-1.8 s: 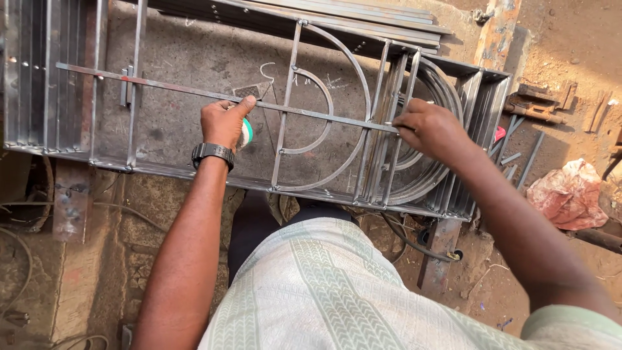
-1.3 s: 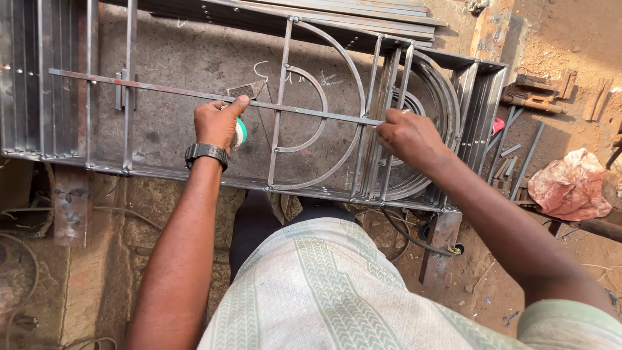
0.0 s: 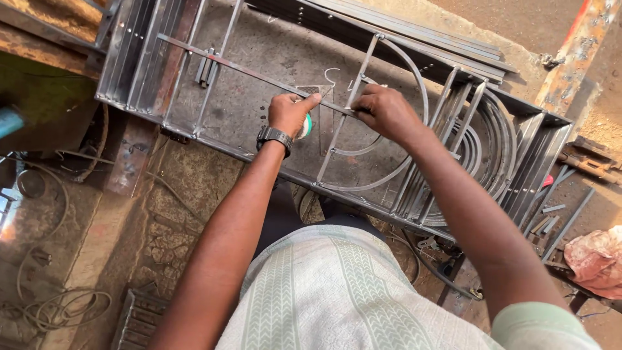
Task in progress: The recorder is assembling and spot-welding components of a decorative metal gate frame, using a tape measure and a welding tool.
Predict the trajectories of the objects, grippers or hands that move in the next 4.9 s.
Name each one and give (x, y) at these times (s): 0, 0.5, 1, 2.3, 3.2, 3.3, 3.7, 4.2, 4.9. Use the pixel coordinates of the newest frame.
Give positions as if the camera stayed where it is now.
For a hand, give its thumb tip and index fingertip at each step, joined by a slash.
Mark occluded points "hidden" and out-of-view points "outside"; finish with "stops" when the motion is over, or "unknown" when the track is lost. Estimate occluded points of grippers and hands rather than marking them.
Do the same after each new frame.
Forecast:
long flat steel bar: (309, 96) (310, 97) (311, 94) (348, 106) (351, 110) (348, 107) (341, 102) (337, 97) (336, 94)
green and white tape measure: (305, 125) (304, 127) (300, 118) (325, 125) stops
white chalk stick: (350, 109) (349, 117) hidden (421, 212) (421, 216) (419, 216) (410, 187) (374, 155) (363, 158)
left hand: (319, 98)/(306, 113) (319, 97)/(305, 114) (309, 86)/(303, 99) (345, 100)/(345, 104) (345, 103)/(344, 103) (345, 104)/(344, 104) stops
right hand: (359, 113)/(359, 110) (355, 126)/(359, 124) (459, 149)/(463, 134) (404, 223)/(414, 217) (406, 226)/(415, 219) (405, 226)/(414, 218) (411, 199)/(409, 186) (377, 163)/(379, 155) (361, 170)/(367, 165)

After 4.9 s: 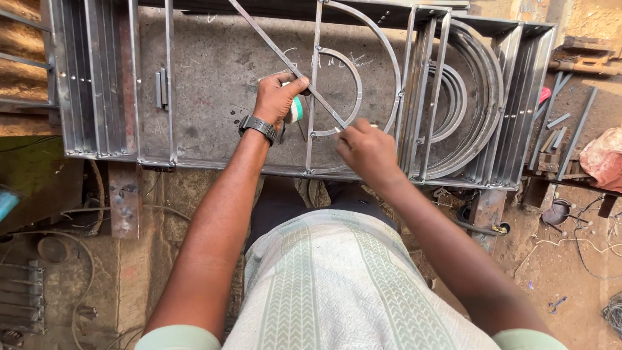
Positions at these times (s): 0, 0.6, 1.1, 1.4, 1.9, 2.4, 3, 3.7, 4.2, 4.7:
long flat steel bar: (294, 71) (296, 73) (296, 76) (294, 73) (290, 63) (283, 63) (267, 120) (282, 117) (282, 118) (325, 82)
green and white tape measure: (294, 109) (295, 111) (293, 112) (294, 111) (294, 108) (275, 91) (266, 153) (282, 152) (283, 164) hidden
white chalk stick: (339, 129) (378, 150) (375, 159) (364, 161) (389, 168) (403, 167) (400, 5) outside stops
left hand: (305, 82)/(306, 84) (307, 83)/(306, 85) (304, 84)/(305, 87) (305, 84)/(305, 86) (306, 80)/(306, 81) (281, 57)/(281, 62) (250, 124)/(258, 126) (264, 125)/(272, 128) (275, 130)/(285, 136) (322, 86)/(306, 88)
right hand: (340, 142)/(345, 135) (379, 157)/(383, 154) (380, 166)/(383, 160) (367, 170)/(372, 167) (388, 180)/(394, 177) (400, 177)/(404, 172) (401, 25)/(401, 19) (404, 18)/(405, 7) stops

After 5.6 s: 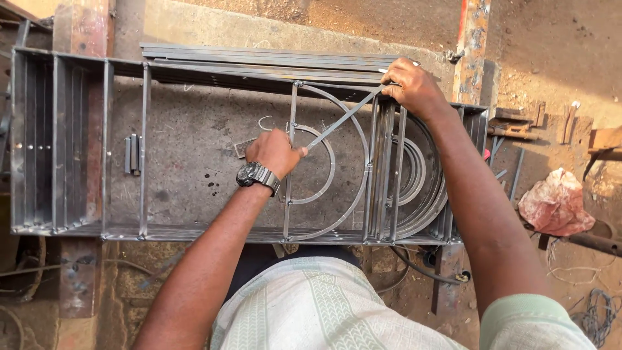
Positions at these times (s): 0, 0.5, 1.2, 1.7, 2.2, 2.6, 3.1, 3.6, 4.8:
long flat steel bar: (309, 147) (309, 153) (284, 174) (274, 179) (272, 178) (273, 178) (276, 180) (275, 179) (289, 168)
white chalk stick: (383, 70) (373, 94) (358, 129) (353, 125) (327, 144) (311, 155) (323, 128) hidden hidden
left hand: (306, 154)/(287, 154) (305, 159)/(287, 158) (305, 161)/(287, 155) (303, 161)/(284, 157) (305, 157)/(287, 153) (306, 157)/(287, 156) (306, 159)/(287, 157) (306, 158)/(288, 158) (280, 192)/(261, 185)
right hand: (382, 94)/(384, 84) (388, 98)/(390, 93) (361, 132)/(366, 129) (349, 126)/(354, 127) (331, 146)/(334, 144) (318, 156)/(320, 156) (327, 132)/(332, 130) (338, 123)/(348, 122) (366, 117)/(358, 108)

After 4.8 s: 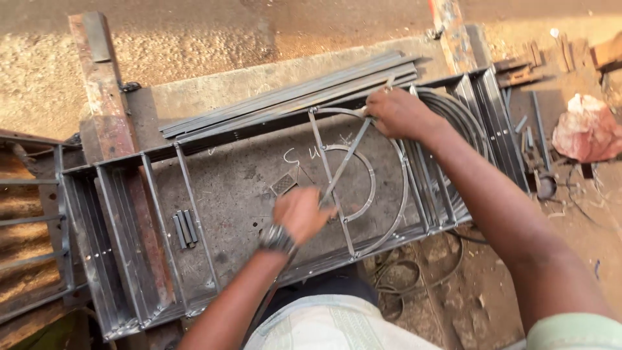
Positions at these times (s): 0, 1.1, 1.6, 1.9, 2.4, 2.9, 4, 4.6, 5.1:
long flat steel bar: (331, 187) (315, 85) hidden hidden hidden hidden hidden hidden hidden
green and white tape measure: hidden (232, 101) (282, 220) (257, 217) (250, 253) stops
white chalk stick: hidden (366, 76) (319, 241) (295, 245) (279, 243) (265, 242) (300, 262) stops
short steel bar piece: (179, 231) (179, 231) (179, 231) (179, 231) (179, 231) (177, 217) (193, 246) (348, 201) (332, 184)
blue and black welding electrode holder: hidden hidden hidden hidden hidden hidden hidden (487, 224) (518, 218)
left hand: (332, 210)/(313, 211) (260, 94)/(242, 82) (279, 205)/(265, 203) (265, 215)/(248, 210) (217, 230)/(210, 223) (188, 212)/(189, 216) (206, 243)/(197, 248) (344, 193)/(339, 194) (337, 177)/(335, 183)
right hand: (380, 118)/(371, 113) (371, 92)/(371, 84) (315, 260)/(308, 233) (295, 260)/(290, 242) (284, 240)/(282, 231) (266, 258)/(263, 241) (558, 259)/(565, 252) (473, 211)/(467, 215) (509, 212)/(507, 217)

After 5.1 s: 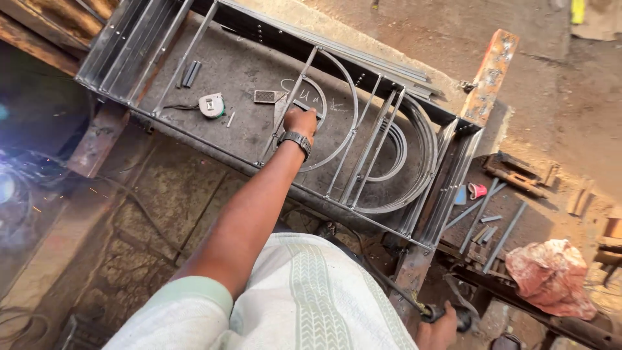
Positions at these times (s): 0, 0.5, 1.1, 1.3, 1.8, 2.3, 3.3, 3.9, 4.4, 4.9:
short steel bar piece: (306, 108) (307, 111) (303, 120) (306, 123) (309, 127) stops
blue and black welding electrode holder: (451, 315) (518, 312) (413, 143) (406, 141) (413, 148) (399, 159) (405, 160) (399, 164) stops
left hand: (315, 109)/(311, 116) (320, 117)/(318, 118) (316, 125)/(314, 131) (322, 130)/(318, 133) (323, 136)/(320, 137) (325, 138)/(321, 142) stops
right hand: (447, 303)/(442, 307) (502, 329)/(524, 321) (397, 174)/(416, 148) (390, 184)/(408, 148) (403, 199)/(413, 149) (392, 210)/(397, 155) (394, 211)/(400, 163) (394, 214)/(396, 166) (392, 213)/(396, 165) (391, 210)/(395, 164)

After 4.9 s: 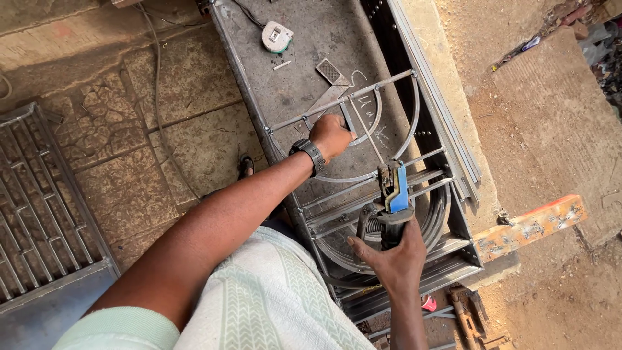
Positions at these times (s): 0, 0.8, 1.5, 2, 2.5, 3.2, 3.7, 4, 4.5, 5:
short steel bar piece: (347, 119) (346, 120) (355, 116) (366, 84) (361, 84) (343, 95) (342, 101) stops
blue and black welding electrode holder: (393, 207) (387, 208) (417, 225) (436, 226) (420, 216) (442, 199) (419, 171) (420, 175) stops
left hand: (354, 136)/(347, 137) (350, 133)/(343, 137) (359, 134)/(352, 128) (365, 99)/(359, 94) (360, 101)/(355, 102) (351, 111)/(348, 114) (348, 112)/(346, 117) stops
right hand: (348, 242)/(387, 208) (348, 246)/(385, 213) (402, 237)/(407, 226) (409, 249)/(424, 226) (389, 240)/(415, 220) (397, 206)/(428, 203) (369, 178)/(415, 172) (370, 183)/(417, 175) (368, 185)/(416, 176) (368, 188)/(415, 179)

